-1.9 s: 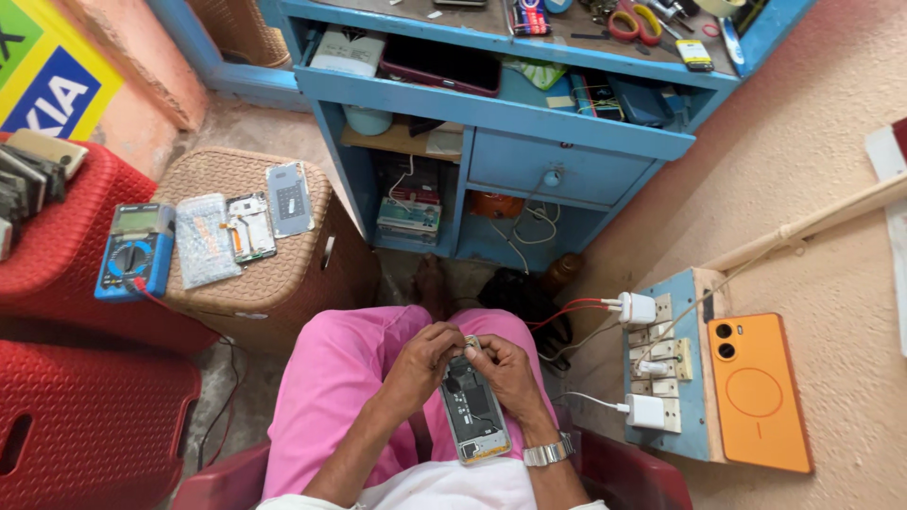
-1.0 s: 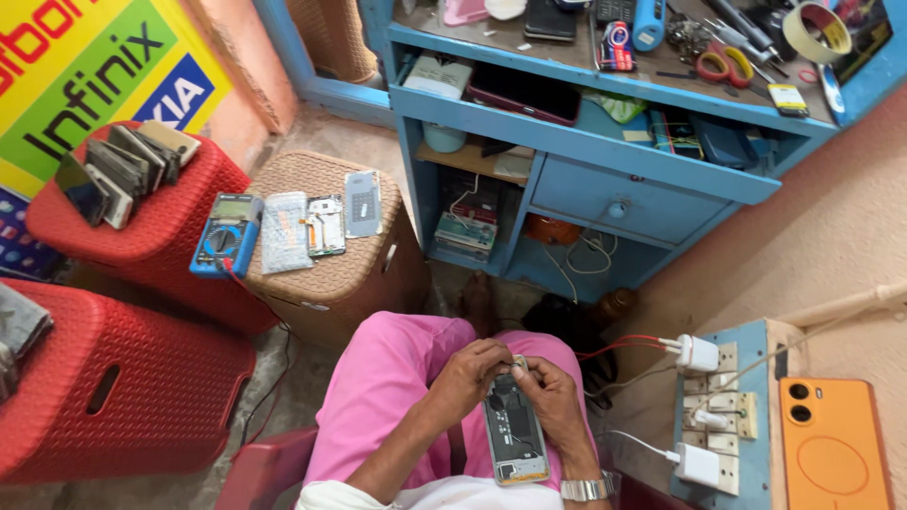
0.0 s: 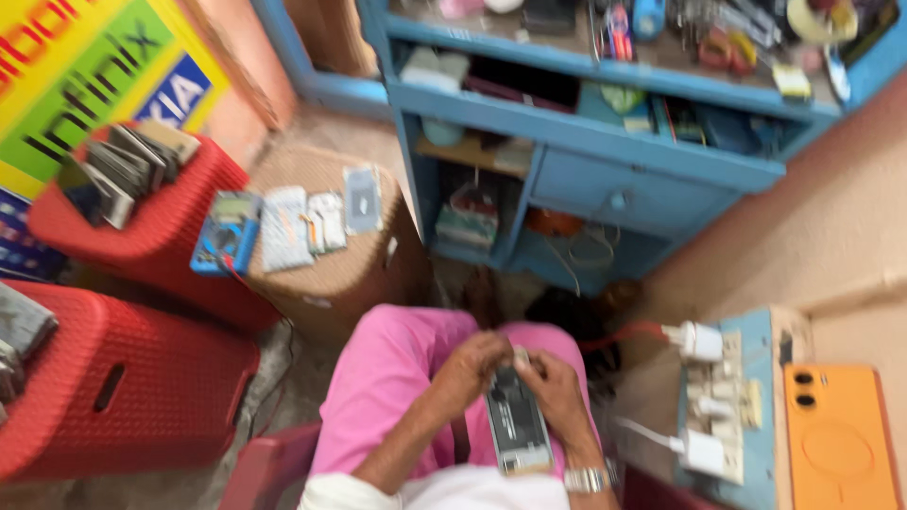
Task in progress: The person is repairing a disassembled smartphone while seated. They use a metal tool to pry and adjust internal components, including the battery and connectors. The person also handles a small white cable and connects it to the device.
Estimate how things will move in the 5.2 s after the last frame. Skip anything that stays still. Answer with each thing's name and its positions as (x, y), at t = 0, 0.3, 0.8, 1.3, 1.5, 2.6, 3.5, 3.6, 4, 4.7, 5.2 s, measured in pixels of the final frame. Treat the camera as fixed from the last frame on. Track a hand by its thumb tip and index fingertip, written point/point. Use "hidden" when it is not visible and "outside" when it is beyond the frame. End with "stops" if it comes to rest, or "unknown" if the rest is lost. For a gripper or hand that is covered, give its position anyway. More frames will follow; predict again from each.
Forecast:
opened smartphone without back cover: (517, 414) (522, 411) (522, 405) (521, 404) (521, 404) (521, 408) (520, 405) (520, 405) (522, 406) (549, 384) (566, 375)
left hand: (502, 362)/(509, 355) (514, 362)/(515, 349) (513, 360)/(520, 345) (511, 357)/(511, 343) (513, 356)/(514, 344) (491, 355)/(488, 352) (524, 350)/(525, 347) (519, 349)/(526, 347) (519, 351)/(523, 348) (448, 365)/(460, 375) (465, 489)/(495, 462)
right hand: (519, 362)/(512, 358) (526, 365)/(520, 359) (525, 361)/(520, 354) (522, 363)/(519, 356) (522, 363)/(520, 354) (532, 363)/(526, 354) (527, 364)/(524, 352) (527, 364)/(525, 353) (527, 363)/(524, 353) (579, 345)/(555, 344) (598, 331)/(570, 329)

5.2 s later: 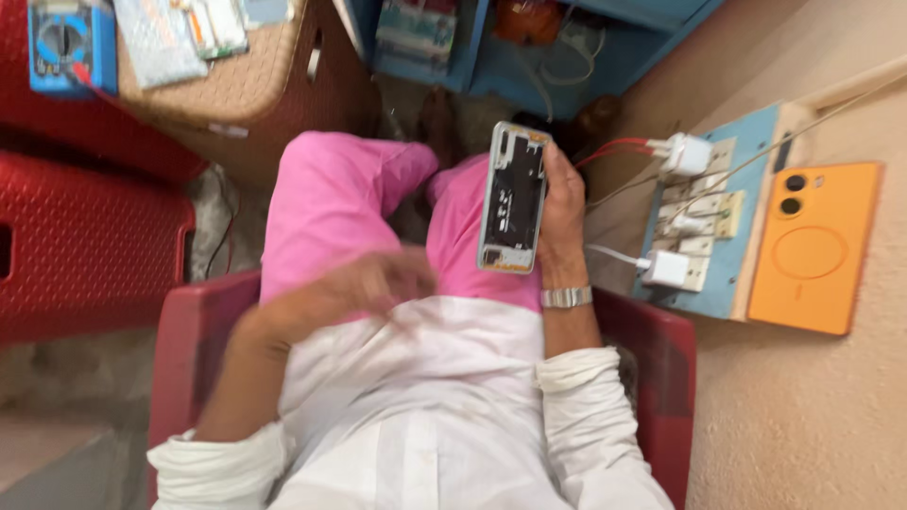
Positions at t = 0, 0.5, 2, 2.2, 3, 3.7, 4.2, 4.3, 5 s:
opened smartphone without back cover: (514, 198) (514, 207) (610, 237) (610, 267) (511, 367) (418, 300) (415, 299) (396, 304) (414, 311)
left hand: (401, 322)/(435, 294) (335, 240)/(300, 204) (480, 297)/(467, 292) (457, 377)/(453, 372) (413, 360)/(409, 315) (408, 252)/(428, 245) (408, 260)/(425, 258) (387, 264)/(409, 256) (407, 281)/(406, 275)
right hand: (554, 142)/(522, 144) (564, 153)/(539, 159) (666, 136)/(609, 143) (654, 179)/(609, 174) (554, 234)/(505, 239) (467, 219)/(445, 204) (453, 219)/(444, 203) (450, 230)/(437, 212) (462, 239)/(455, 220)

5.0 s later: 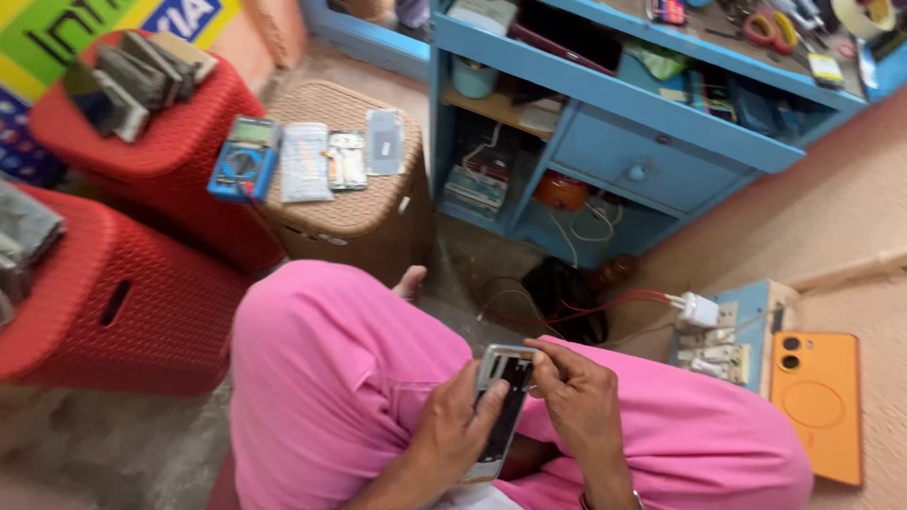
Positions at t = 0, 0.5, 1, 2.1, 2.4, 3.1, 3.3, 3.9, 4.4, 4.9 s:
left hand: (502, 382)/(496, 378) (495, 398)/(487, 398) (491, 396)/(494, 394) (495, 397)/(485, 398) (495, 395)/(483, 397) (488, 390)/(495, 380) (491, 392)/(490, 390) (495, 395)/(490, 391) (493, 395)/(488, 390) (486, 392)/(493, 383)
right hand: (539, 354)/(531, 338) (533, 368)/(528, 354) (532, 373)/(529, 356) (530, 367)/(526, 353) (529, 365)/(525, 352) (533, 370)/(525, 353) (528, 365)/(524, 358) (532, 366)/(530, 356) (530, 367)/(530, 358) (515, 365)/(522, 358)

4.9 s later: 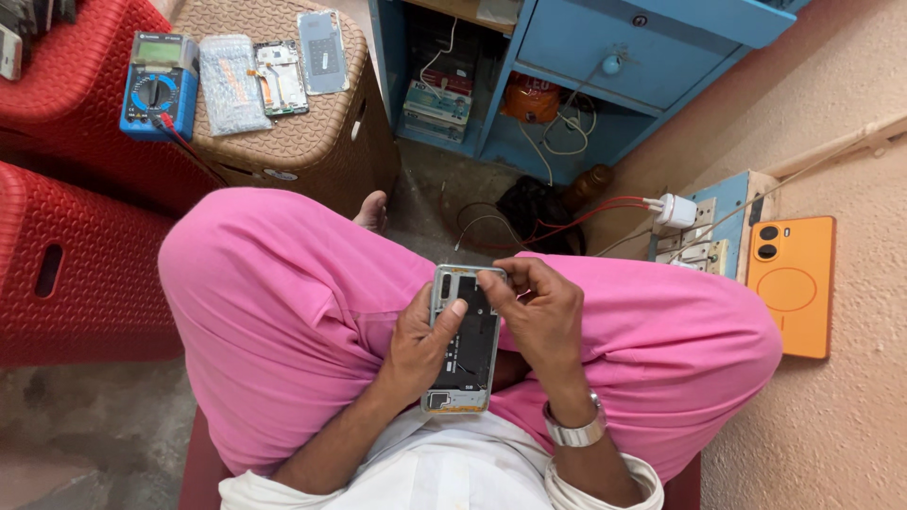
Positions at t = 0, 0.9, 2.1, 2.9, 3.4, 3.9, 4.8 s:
left hand: (460, 304)/(467, 296) (457, 303)/(466, 294) (460, 311)/(453, 309) (460, 303)/(458, 300) (457, 304)/(461, 296) (464, 310)/(459, 303) (459, 304)/(452, 294)

